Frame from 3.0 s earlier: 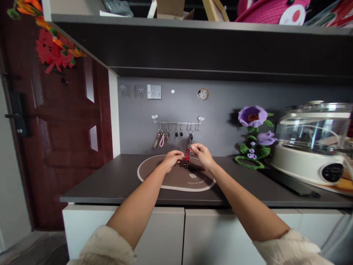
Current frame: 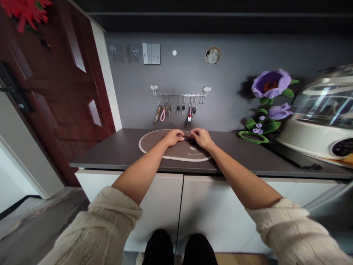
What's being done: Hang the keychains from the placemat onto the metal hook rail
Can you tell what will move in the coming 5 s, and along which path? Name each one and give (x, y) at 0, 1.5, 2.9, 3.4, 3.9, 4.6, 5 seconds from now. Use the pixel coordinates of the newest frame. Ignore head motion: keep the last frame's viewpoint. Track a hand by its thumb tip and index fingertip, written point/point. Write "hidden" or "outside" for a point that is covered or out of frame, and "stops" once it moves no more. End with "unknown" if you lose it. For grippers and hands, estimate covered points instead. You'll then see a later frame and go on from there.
car key with brown leather strap: (191, 141) (187, 137) (189, 133) (190, 130) (195, 130) (205, 117) (205, 109)
left hand: (184, 139)/(185, 137) (184, 129)/(185, 130) (188, 127)/(188, 122) (184, 124)/(185, 121) (183, 127)/(184, 128) (185, 130)/(186, 133) (185, 130)/(186, 133)
right hand: (192, 133)/(189, 134) (191, 130)/(187, 129) (189, 129)/(189, 128) (194, 124)/(191, 125) (200, 119)/(198, 122) (208, 104)/(206, 109) (208, 98)/(207, 102)

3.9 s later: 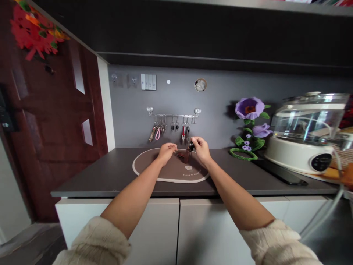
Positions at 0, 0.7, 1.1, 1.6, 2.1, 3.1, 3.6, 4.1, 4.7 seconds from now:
car key with brown leather strap: (189, 149) (197, 137) (197, 129) (193, 129) (192, 129) (192, 131) stops
left hand: (177, 146)/(178, 146) (179, 149)/(180, 151) (178, 149)/(180, 152) (178, 149)/(179, 152) (178, 149)/(179, 151) (177, 148)/(178, 151) (175, 148)/(176, 150) (173, 147)/(174, 148) (174, 153)/(175, 153)
right hand: (193, 138)/(190, 140) (199, 125)/(197, 128) (198, 119)/(198, 122) (196, 119)/(196, 122) (196, 121)/(195, 122) (195, 124)/(195, 126) (196, 126)/(195, 127) unknown

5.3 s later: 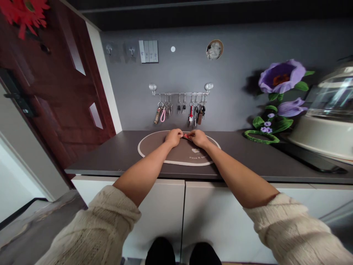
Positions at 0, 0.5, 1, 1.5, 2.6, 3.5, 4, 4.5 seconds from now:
keys with small red tag: (186, 136) (188, 131) (185, 132) (185, 133) (203, 122) (211, 104) (209, 109) (206, 110)
left hand: (182, 135)/(183, 136) (183, 130)/(185, 131) (182, 126)/(183, 126) (183, 126)/(184, 126) (185, 130)/(185, 133) (186, 131)/(186, 134) (186, 131)/(185, 134) (183, 132)/(184, 134)
right hand: (188, 137)/(187, 137) (187, 135)/(186, 129) (187, 128)/(185, 125) (186, 127)/(186, 128) (204, 115)/(203, 119) (210, 101)/(211, 102) (209, 103)/(209, 107) (210, 116)/(211, 114)

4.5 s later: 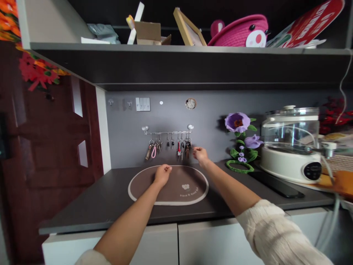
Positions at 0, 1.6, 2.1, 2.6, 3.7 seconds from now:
keychain with pink loop: (154, 151) (154, 151) hidden hidden (156, 132)
bunch of metal keys: (159, 146) (159, 146) hidden hidden (159, 132)
red and white keychain: (179, 149) (179, 149) (179, 148) (178, 144) (186, 136)
car key with brown leather strap: (187, 149) (187, 149) (186, 145) (184, 143) (189, 128)
keys with small red tag: (190, 146) (190, 146) (189, 143) (187, 141) (192, 127)
left hand: (172, 168)/(172, 170) (156, 168)/(143, 155) unknown
right hand: (193, 151)/(193, 149) (181, 164)/(187, 152) (178, 148)/(194, 140) (174, 143)/(191, 141) (184, 130)/(190, 125)

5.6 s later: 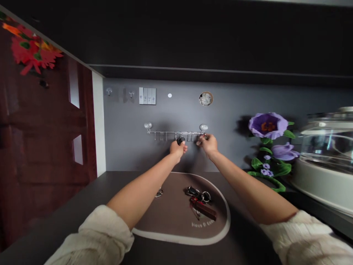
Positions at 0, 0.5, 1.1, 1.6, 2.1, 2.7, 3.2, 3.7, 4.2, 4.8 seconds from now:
small black-headed key: (179, 141) (171, 171) hidden hidden hidden hidden hidden hidden hidden hidden
small black-headed key: (183, 140) (175, 177) hidden hidden hidden hidden hidden hidden hidden hidden
keys with small red tag: (200, 140) (198, 175) hidden hidden hidden hidden hidden hidden hidden hidden
left hand: (184, 142)/(185, 144) (178, 175)/(173, 175) (151, 195)/(154, 178) (153, 148)/(144, 167) (144, 160)/(143, 182) (153, 165)/(152, 165) (152, 184)/(152, 186) (151, 179)/(151, 178) (151, 169)/(151, 169) (154, 169)/(153, 168)
right hand: (200, 137)/(202, 135) (196, 179)/(195, 172) (180, 191)/(179, 184) (177, 151)/(182, 168) (191, 161)/(192, 184) (167, 164)/(167, 163) (166, 174)/(165, 173) (166, 174)/(164, 173) (165, 173)/(163, 171) (159, 173)/(158, 173)

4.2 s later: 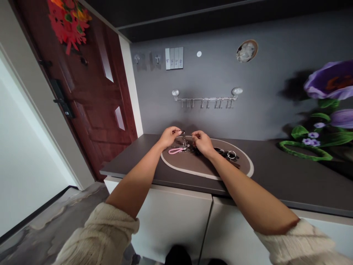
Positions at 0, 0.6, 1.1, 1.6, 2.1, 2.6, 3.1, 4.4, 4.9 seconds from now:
keychain with tan strap: (183, 138) (184, 137) (186, 136) (188, 138) (186, 139) (186, 135) (185, 115) (181, 119) (181, 119)
left hand: (181, 132)/(181, 132) (185, 131)/(184, 131) (184, 131)/(185, 132) (188, 134)/(187, 141) (187, 131)/(188, 134) (175, 127)/(176, 134) (175, 127)/(175, 134) (178, 130)/(178, 134) (186, 145)/(186, 145)
right hand: (194, 136)/(192, 135) (189, 135)/(188, 136) (193, 132)/(191, 134) (195, 129)/(193, 131) (192, 130)/(191, 132) (193, 122)/(192, 125) (189, 105)/(187, 106) (189, 111)/(187, 111) (197, 139)/(194, 137)

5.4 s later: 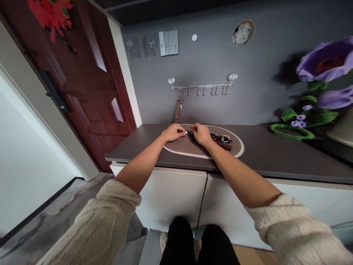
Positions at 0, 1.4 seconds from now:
left hand: (186, 133)/(186, 134) (184, 122)/(183, 123)

